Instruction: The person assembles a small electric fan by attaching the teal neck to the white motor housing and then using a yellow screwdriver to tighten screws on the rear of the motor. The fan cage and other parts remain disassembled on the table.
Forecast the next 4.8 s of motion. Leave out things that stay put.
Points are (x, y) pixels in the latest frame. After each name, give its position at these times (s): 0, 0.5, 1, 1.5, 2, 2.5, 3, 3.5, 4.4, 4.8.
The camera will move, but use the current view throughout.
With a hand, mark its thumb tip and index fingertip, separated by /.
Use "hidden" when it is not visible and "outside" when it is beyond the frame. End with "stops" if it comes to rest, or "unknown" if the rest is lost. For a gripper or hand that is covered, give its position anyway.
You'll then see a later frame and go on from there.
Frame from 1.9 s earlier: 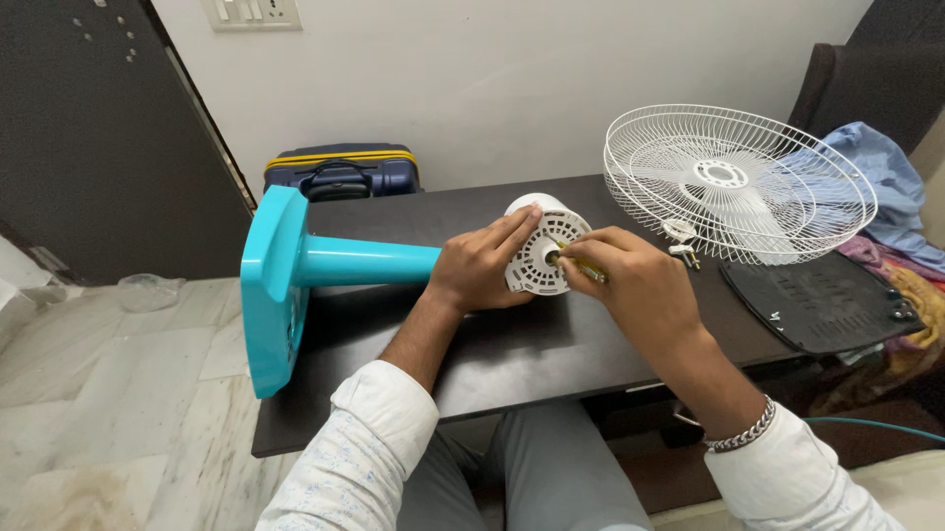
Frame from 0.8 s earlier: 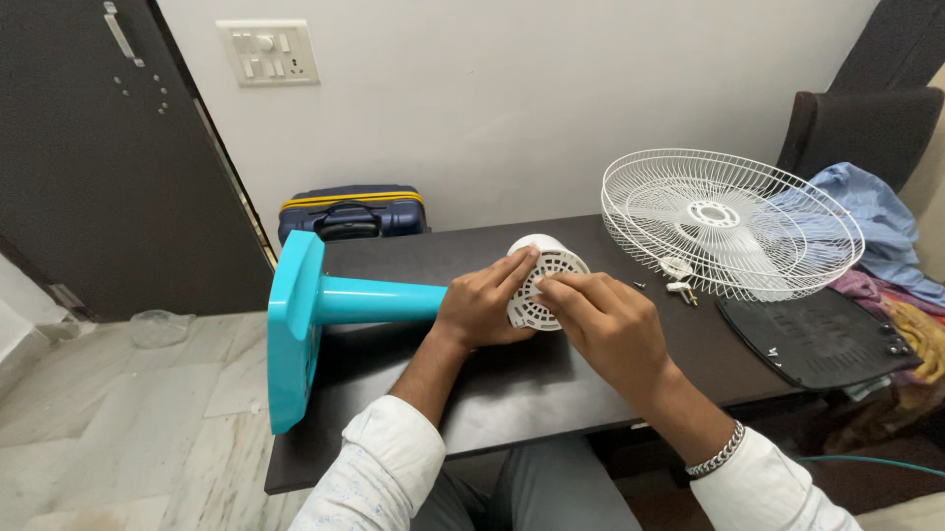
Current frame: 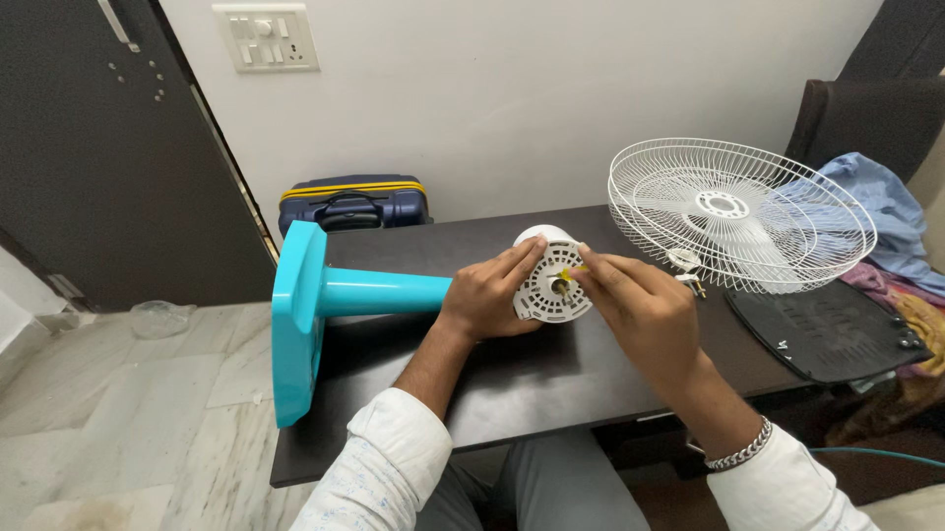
yellow screwdriver: (571, 274) (580, 275) (573, 288) (603, 272) (603, 271) (584, 280) (571, 268) (569, 265) stops
right hand: (574, 277)/(580, 247) (572, 283)/(587, 257) (550, 296)/(565, 273) (580, 268)/(590, 257) (580, 268)/(585, 258) (562, 280)/(586, 259) (560, 280)/(575, 247) (580, 274)/(566, 253) (558, 282)/(561, 253) (549, 288)/(550, 264)

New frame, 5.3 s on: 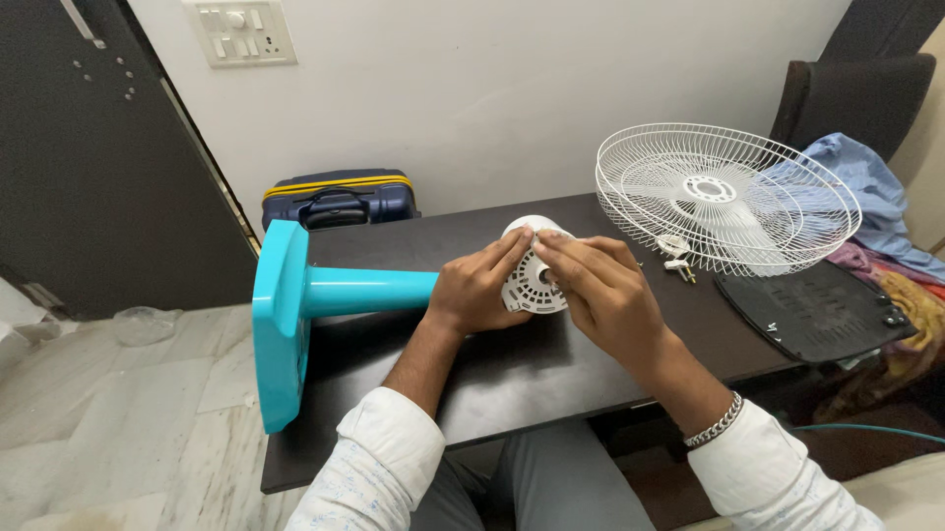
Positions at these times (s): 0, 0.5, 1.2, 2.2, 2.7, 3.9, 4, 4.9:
yellow screwdriver: (553, 255) (555, 253) (546, 260) (556, 284) (559, 272) (553, 277) (552, 277) (565, 271)
right hand: (548, 274)/(537, 247) (558, 269)/(555, 245) (553, 277)/(545, 245) (557, 316)/(556, 295) (569, 295)/(561, 279) (550, 310)/(549, 289) (558, 309)/(551, 285) (563, 285)/(568, 263)

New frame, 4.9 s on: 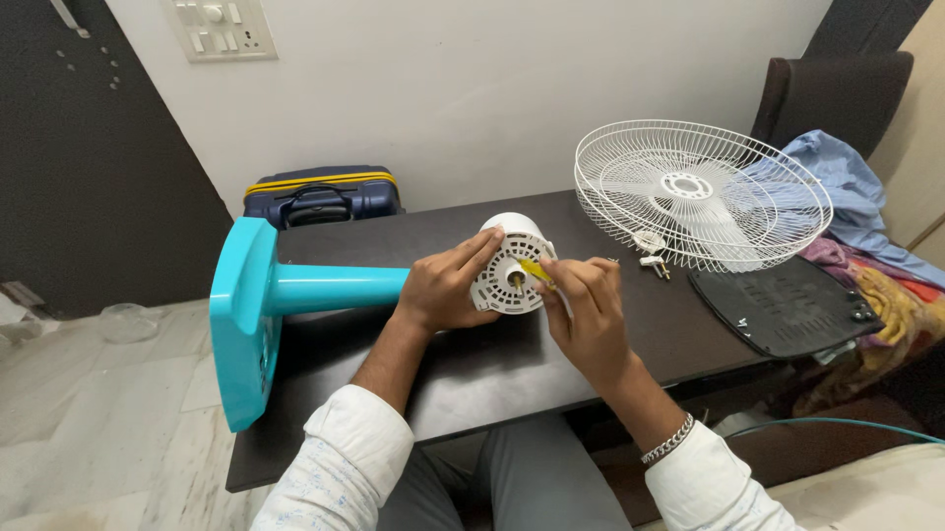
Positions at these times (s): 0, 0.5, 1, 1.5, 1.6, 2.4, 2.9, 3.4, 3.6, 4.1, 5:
yellow screwdriver: (533, 270) (537, 267) (525, 272) (520, 278) (521, 288) (527, 274) (532, 264) (534, 278) (560, 287) (532, 250) (526, 250)
right hand: (532, 284)/(536, 263) (534, 273)/(541, 249) (519, 286)/(520, 269) (511, 307)/(512, 294) (516, 309)/(522, 288) (521, 302)/(528, 286) (528, 281)/(538, 259) (540, 289)/(536, 276) (541, 286)/(552, 280) (509, 259)/(534, 245) (510, 263)/(524, 241)

